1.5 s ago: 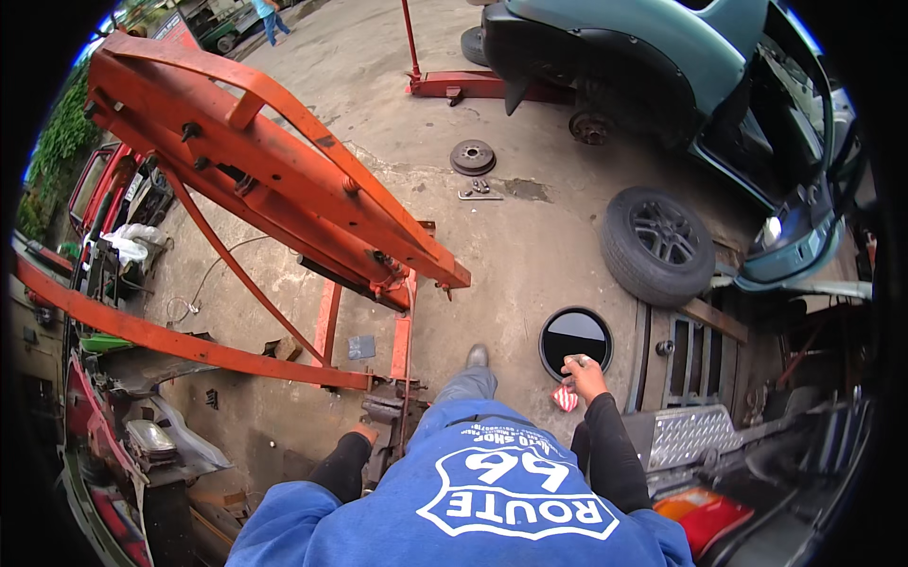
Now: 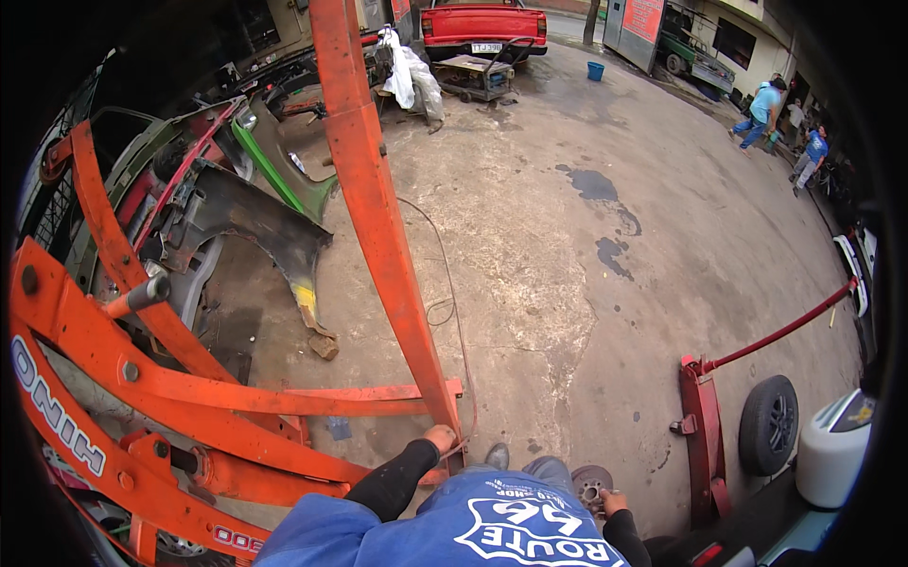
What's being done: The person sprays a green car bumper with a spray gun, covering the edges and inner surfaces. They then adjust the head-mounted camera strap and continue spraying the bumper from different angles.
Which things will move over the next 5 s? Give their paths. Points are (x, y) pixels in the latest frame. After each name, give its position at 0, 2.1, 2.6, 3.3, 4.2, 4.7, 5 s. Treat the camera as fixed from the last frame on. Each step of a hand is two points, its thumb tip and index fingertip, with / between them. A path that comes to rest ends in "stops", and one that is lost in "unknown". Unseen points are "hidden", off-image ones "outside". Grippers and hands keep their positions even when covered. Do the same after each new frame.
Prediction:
metal spray gun: hidden (355, 182) (361, 196) (317, 128) (272, 116) stops
red air hose: (451, 291) (451, 291) (451, 291) (326, 129) hidden hidden hidden
left hand: (454, 436)/(453, 439) (349, 203)/(348, 208) (368, 214)/(361, 215) (323, 142)/(325, 143) (319, 213)/(329, 217) (344, 201)/(350, 207) (288, 162)/(292, 170)
right hand: (598, 490)/(597, 494) (402, 157)/(407, 162) (404, 184)/(411, 190) (336, 142)/(319, 141) (277, 123)/(275, 122) (269, 132)/(271, 131) (274, 128)/(282, 131)

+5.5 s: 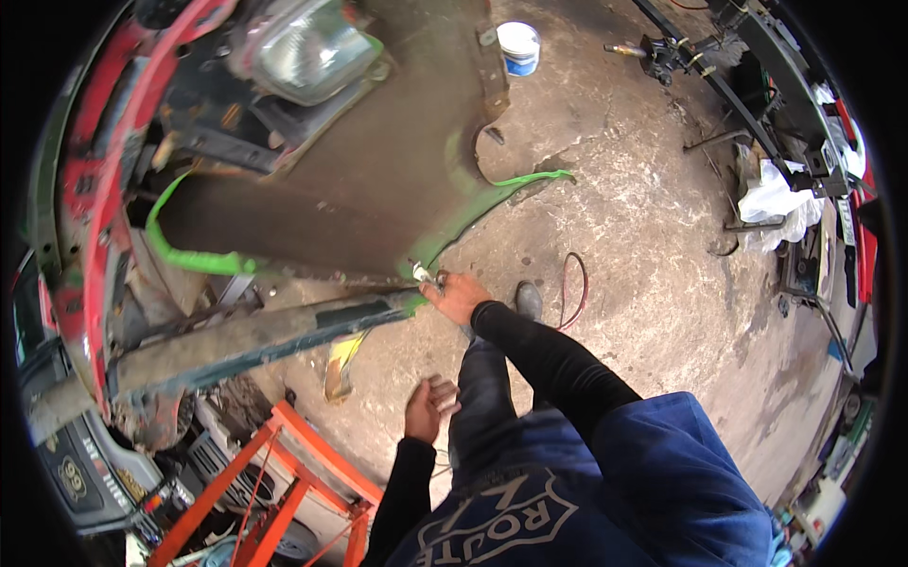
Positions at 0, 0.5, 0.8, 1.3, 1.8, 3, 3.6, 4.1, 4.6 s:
metal spray gun: (428, 278) (501, 221) (482, 232) (481, 240) (545, 198) (546, 247) (497, 262) (444, 278) (413, 335)
red air hose: (582, 276) (621, 283) (609, 300) (589, 322) (533, 317) (672, 317) (628, 304) (586, 295) (557, 317)
left hand: (421, 379)/(440, 376) (473, 364)/(483, 367) (492, 375)/(487, 366) (491, 378)/(487, 367) (489, 375)/(484, 365) (489, 377)/(484, 365) (490, 379)/(486, 369) (491, 379)/(485, 369) (495, 384)/(488, 377)
right hand: (424, 285)/(442, 282) (499, 224)/(506, 236) (479, 234)/(481, 250) (475, 246)/(470, 260) (549, 194)/(541, 206) (544, 243)/(556, 252) (501, 280)/(511, 290) (442, 286)/(455, 299) (416, 346)/(429, 342)

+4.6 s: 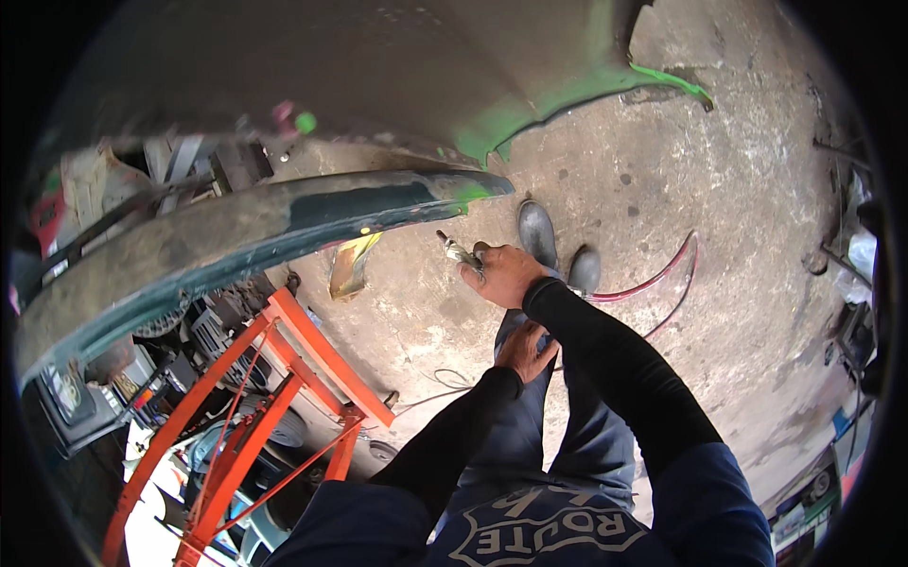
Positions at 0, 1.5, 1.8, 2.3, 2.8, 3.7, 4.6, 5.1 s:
metal spray gun: (465, 257) (357, 284) (375, 266) (375, 251) (248, 295) (97, 418) (126, 420) (113, 408)
red air hose: (660, 275) (466, 320) (491, 314) (483, 313) (365, 469) (259, 540) (201, 513) hidden
left hand: (557, 342)/(550, 328) (444, 421)/(432, 405) (442, 420)/(430, 405) (448, 417)/(436, 403) (449, 403)/(436, 390) (92, 419)/(93, 417) (125, 339)/(128, 328) (158, 340)/(158, 327)
right hand: (464, 268)/(483, 261) (351, 285)/(369, 294) (367, 270)/(385, 271) (376, 254)/(391, 260) (252, 309)/(276, 313) (104, 437)/(117, 410) (136, 439)/(140, 420) (123, 422)/(125, 410)

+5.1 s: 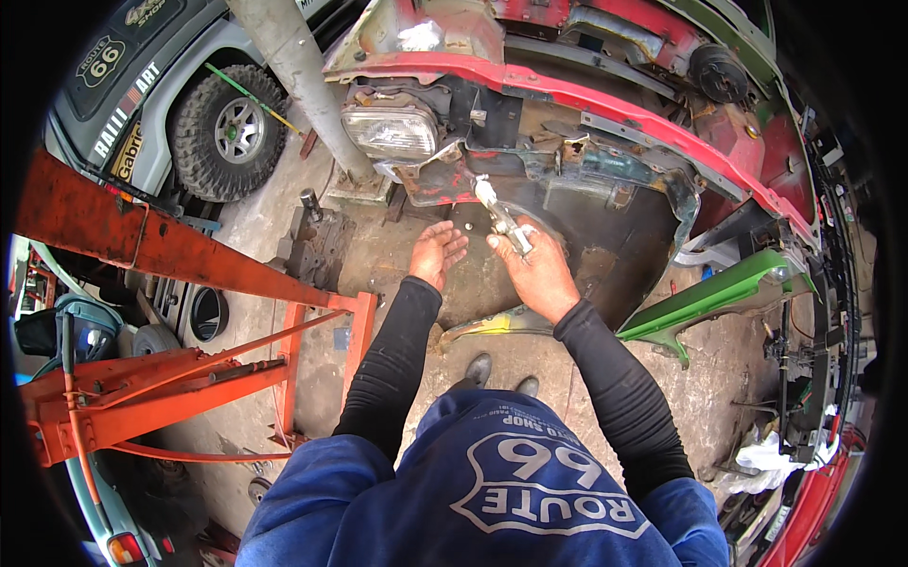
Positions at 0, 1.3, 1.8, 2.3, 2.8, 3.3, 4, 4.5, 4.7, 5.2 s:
metal spray gun: (502, 220) (661, 285) (653, 297) (639, 308) (639, 298) (636, 356) (631, 293) (645, 281) (620, 278) (601, 280)
red air hose: hidden (608, 405) (604, 406) (595, 414) (605, 412) (606, 412) (619, 383) (607, 355) (608, 371) (613, 385)
left hand: (448, 232)/(449, 224) (414, 371)/(416, 378) (423, 335)/(423, 336) (411, 351)/(408, 354) (522, 309)/(521, 313) (638, 234)/(630, 249) (567, 249)/(566, 259) (545, 254)/(546, 261) (547, 233)/(550, 241) (518, 202)/(528, 213)
right hand: (494, 240)/(509, 242) (648, 290)/(660, 302) (639, 302)/(652, 309) (628, 317)/(634, 327) (627, 309)/(637, 316) (622, 366)/(631, 367) (617, 302)/(625, 310) (629, 286)/(624, 288) (606, 285)/(613, 291) (597, 281)/(597, 311)

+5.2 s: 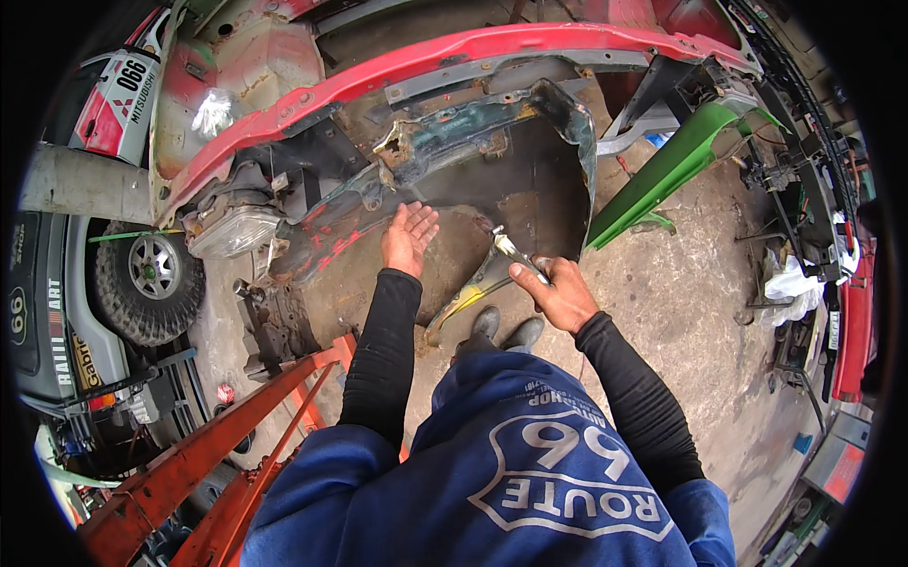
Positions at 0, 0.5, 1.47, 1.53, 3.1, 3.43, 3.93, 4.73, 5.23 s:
metal spray gun: (518, 257) (532, 242) (537, 269) (534, 261) (748, 279) (784, 261) (780, 198) (782, 121) (757, 61)
red air hose: (582, 366) (560, 349) hidden hidden (621, 337) (666, 321) (665, 283) (671, 251) (678, 212)
left hand: (399, 204)/(418, 205) (368, 228)/(387, 222) (371, 224)/(380, 220) (371, 223)/(381, 219) (623, 336)/(636, 319) (673, 315)/(670, 311) (656, 304)/(652, 298) (639, 309)/(630, 304) (697, 271)/(687, 269)
right hand: (509, 268)/(533, 286) (523, 250)/(538, 273) (532, 275)/(551, 288) (534, 267)/(550, 286) (752, 274)/(725, 282) (795, 261)/(770, 263) (788, 199)/(769, 205) (785, 113)/(777, 124) (757, 52)/(755, 65)

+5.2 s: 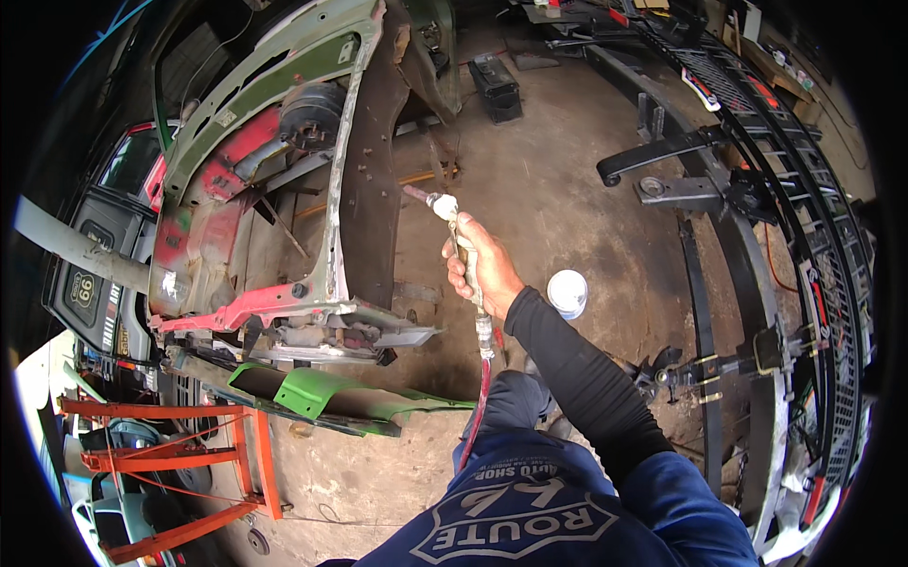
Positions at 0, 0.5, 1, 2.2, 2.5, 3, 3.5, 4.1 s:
metal spray gun: (460, 238) (446, 96) (439, 103) (466, 111) (472, 121) (456, 85) (435, 76) (454, 183)
red air hose: (477, 418) (465, 340) (478, 355) (510, 311) (511, 300) (485, 297) (484, 282) (492, 348)
left hand: (451, 485)/(445, 478) (451, 447)/(442, 444) (447, 462)/(448, 470) (501, 405)/(495, 408) (507, 389)/(492, 389) (488, 364)/(468, 366) (476, 355)/(468, 358) (493, 356)/(486, 362)
right hand: (465, 213)/(449, 252) (448, 74)/(438, 99) (427, 74)/(420, 95) (463, 91)/(459, 112) (469, 103)/(465, 121) (463, 69)/(445, 85) (436, 57)/(427, 77) (452, 171)/(455, 197)

